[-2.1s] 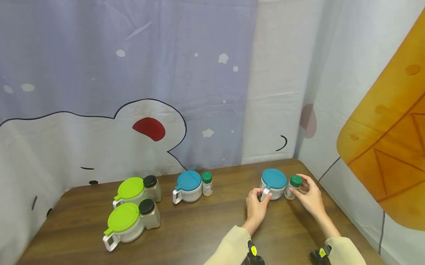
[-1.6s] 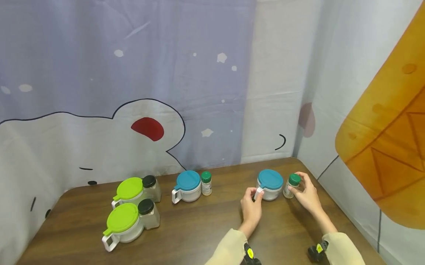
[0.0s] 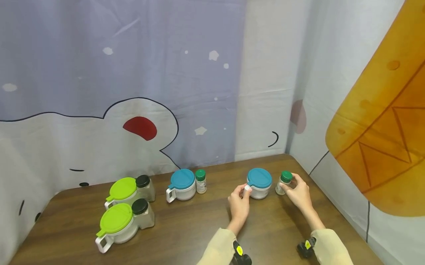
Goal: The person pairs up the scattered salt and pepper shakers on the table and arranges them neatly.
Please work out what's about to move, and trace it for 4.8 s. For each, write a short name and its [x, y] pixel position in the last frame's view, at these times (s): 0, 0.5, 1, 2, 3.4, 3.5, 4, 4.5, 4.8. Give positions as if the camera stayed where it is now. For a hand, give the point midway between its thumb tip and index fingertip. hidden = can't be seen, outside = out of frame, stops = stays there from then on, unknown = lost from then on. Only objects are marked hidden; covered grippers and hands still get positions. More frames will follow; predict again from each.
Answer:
white seasoning pot with blue lid: [258, 183] [258, 184] [256, 186] [248, 185] [231, 192] [230, 193] [223, 195] [219, 197] [217, 198]
small shaker with green cap: [284, 183] [283, 184] [283, 185] [272, 186] [255, 187] [254, 187] [250, 190] [245, 191] [243, 192]
left hand: [246, 185] [246, 188] [244, 189] [235, 189] [218, 196] [216, 196] [210, 199] [206, 201] [203, 202]
right hand: [280, 178] [280, 180] [279, 180] [268, 181] [251, 183] [250, 183] [246, 186] [241, 188] [238, 188]

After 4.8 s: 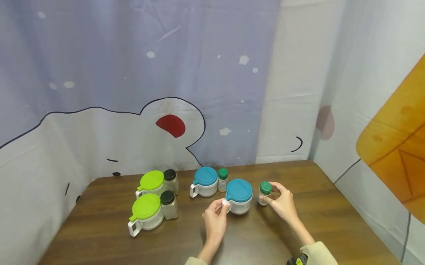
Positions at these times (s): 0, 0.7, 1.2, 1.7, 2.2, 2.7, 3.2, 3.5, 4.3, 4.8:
white seasoning pot with blue lid: [238, 197] [231, 199] [228, 200] [224, 200] [221, 201] [217, 201] [213, 202] [210, 202] stops
small shaker with green cap: [264, 194] [258, 195] [256, 196] [251, 196] [246, 198] [243, 199] [238, 198] [236, 198] [232, 199] [232, 198]
left hand: [225, 200] [218, 203] [215, 205] [211, 205] [208, 206] [204, 207] [200, 208] [198, 208] stops
right hand: [260, 189] [253, 191] [251, 192] [246, 192] [242, 194] [238, 194] [234, 194] [231, 194] [228, 195] [228, 195]

